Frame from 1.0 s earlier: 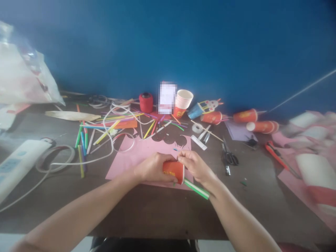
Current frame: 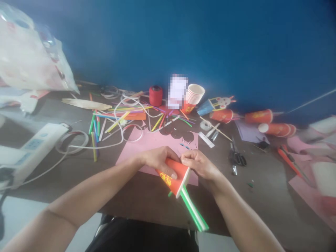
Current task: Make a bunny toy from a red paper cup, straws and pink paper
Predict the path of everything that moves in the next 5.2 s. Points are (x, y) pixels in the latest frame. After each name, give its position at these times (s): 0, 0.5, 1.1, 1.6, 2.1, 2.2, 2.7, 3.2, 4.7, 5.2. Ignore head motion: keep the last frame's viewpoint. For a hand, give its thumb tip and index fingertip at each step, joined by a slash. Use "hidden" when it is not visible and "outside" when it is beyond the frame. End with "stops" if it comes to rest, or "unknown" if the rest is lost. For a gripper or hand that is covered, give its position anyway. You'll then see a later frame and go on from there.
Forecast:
red paper cup with green straws: (174, 176) (176, 169) (176, 177) (174, 168) (183, 148) (180, 149) (174, 147) (172, 147) (172, 146) (170, 144)
left hand: (176, 182)/(180, 172) (176, 175)/(181, 163) (175, 180)/(182, 169) (174, 165)/(179, 166) (177, 174)/(182, 137) (181, 167)/(181, 138) (177, 156)/(180, 148) (174, 152)/(181, 145) (176, 158)/(178, 143) (173, 153)/(176, 138)
right hand: (182, 161)/(192, 167) (186, 149)/(191, 160) (179, 160)/(191, 167) (181, 146)/(185, 158) unknown

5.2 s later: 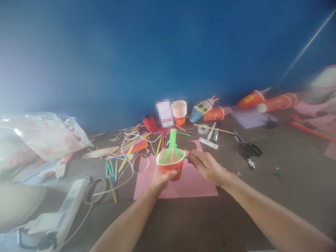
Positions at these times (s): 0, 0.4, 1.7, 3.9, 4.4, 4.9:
red paper cup with green straws: (171, 164) (174, 164) (181, 168) (176, 158) (176, 160) (163, 155)
left hand: (176, 171)/(176, 155) (179, 174)/(178, 156) (169, 160)/(171, 165) (177, 163)/(176, 153) (178, 165)/(176, 153) (159, 154)/(167, 152)
right hand: (191, 157)/(193, 166) (189, 159)/(188, 162) (190, 163)/(191, 142) unknown

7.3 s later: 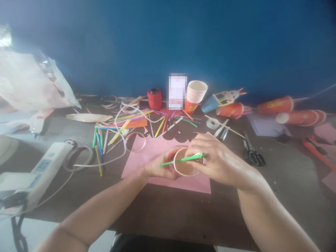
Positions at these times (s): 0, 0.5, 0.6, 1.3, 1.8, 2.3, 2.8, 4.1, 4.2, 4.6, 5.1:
red paper cup with green straws: (185, 162) (186, 162) (185, 162) (183, 161) (184, 159) (184, 160) (183, 159) (183, 160) (183, 160) (183, 159) (183, 155)
left hand: (181, 177)/(189, 150) (183, 175)/(190, 150) (183, 175)/(189, 149) (183, 172)/(188, 149) (183, 170)/(189, 148) (186, 178)/(191, 147) (184, 175)/(188, 149) (185, 173)/(189, 149) (185, 173)/(189, 149) (185, 172)/(189, 148) (183, 168)/(187, 151)
right hand: (189, 161)/(185, 161) (190, 158)/(190, 160) (190, 158)/(189, 159) (187, 158)/(190, 163) (183, 157)/(183, 160) (186, 154)/(191, 160) (189, 154)/(187, 161) (189, 156)/(183, 165) (189, 156)/(183, 165) (185, 156)/(181, 163) (187, 155)/(183, 146)

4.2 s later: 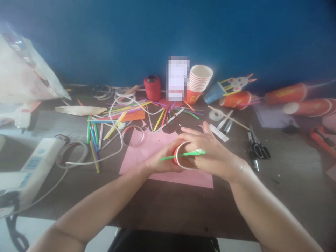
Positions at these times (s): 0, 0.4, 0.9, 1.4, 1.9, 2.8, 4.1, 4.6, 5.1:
red paper cup with green straws: (184, 155) (184, 155) (185, 150) (165, 131) (172, 138) (173, 141) (174, 146) stops
left hand: (187, 168)/(191, 144) (186, 168)/(191, 143) (185, 164)/(189, 145) (163, 129)/(172, 128) (177, 149)/(181, 139) (180, 158)/(182, 144) (178, 158)/(184, 141) (180, 162)/(185, 147) (178, 162)/(184, 146)
right hand: (191, 151)/(185, 161) (186, 151)/(182, 159) (190, 151)/(185, 141) (183, 150)/(176, 149) (180, 151)/(178, 155) (197, 145)/(197, 135) (198, 147)/(189, 140) (196, 148)/(192, 139) (194, 149)/(187, 144)

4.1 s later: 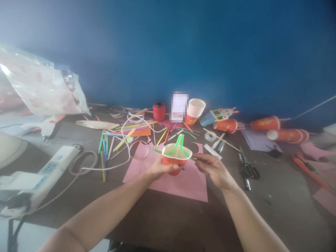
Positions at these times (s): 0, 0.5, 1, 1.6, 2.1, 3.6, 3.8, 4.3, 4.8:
red paper cup with green straws: (176, 159) (177, 158) (177, 160) (176, 160) (179, 162) (188, 157) (186, 159) (187, 167) (187, 166)
left hand: (179, 168)/(184, 155) (180, 172)/(185, 161) (179, 172)/(184, 160) (179, 172)/(184, 161) (181, 176)/(185, 155) (177, 160)/(178, 149) (183, 171)/(182, 150) (183, 172)/(188, 156) (182, 172)/(184, 154)
right hand: (196, 161)/(188, 155) (194, 161)/(190, 154) (192, 162)/(187, 158) (194, 163)/(188, 158) (186, 172)/(188, 158) (186, 166)/(194, 159) (186, 169)/(195, 156) (198, 153)/(194, 146) (193, 151)/(194, 156)

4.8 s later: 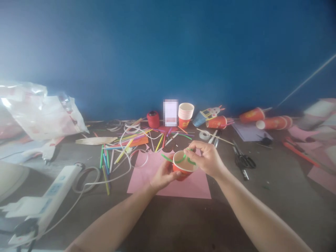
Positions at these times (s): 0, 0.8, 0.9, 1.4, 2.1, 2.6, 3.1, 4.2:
red paper cup with green straws: (183, 165) (181, 163) (179, 160) (177, 155) (170, 152) (173, 153) (175, 152) (182, 162)
left hand: (181, 172)/(181, 155) (178, 168)/(178, 153) (176, 166)/(177, 153) (174, 159)/(175, 150) (163, 152)/(168, 150) (166, 151)/(173, 149) (168, 151)/(174, 150) (176, 165)/(180, 154)
right hand: (185, 151)/(188, 155) (184, 153)/(185, 155) (182, 157)/(181, 145) (226, 161)/(220, 156) (201, 163)/(201, 158) (182, 171)/(180, 157) (193, 176)/(186, 166) (194, 149)/(192, 149)

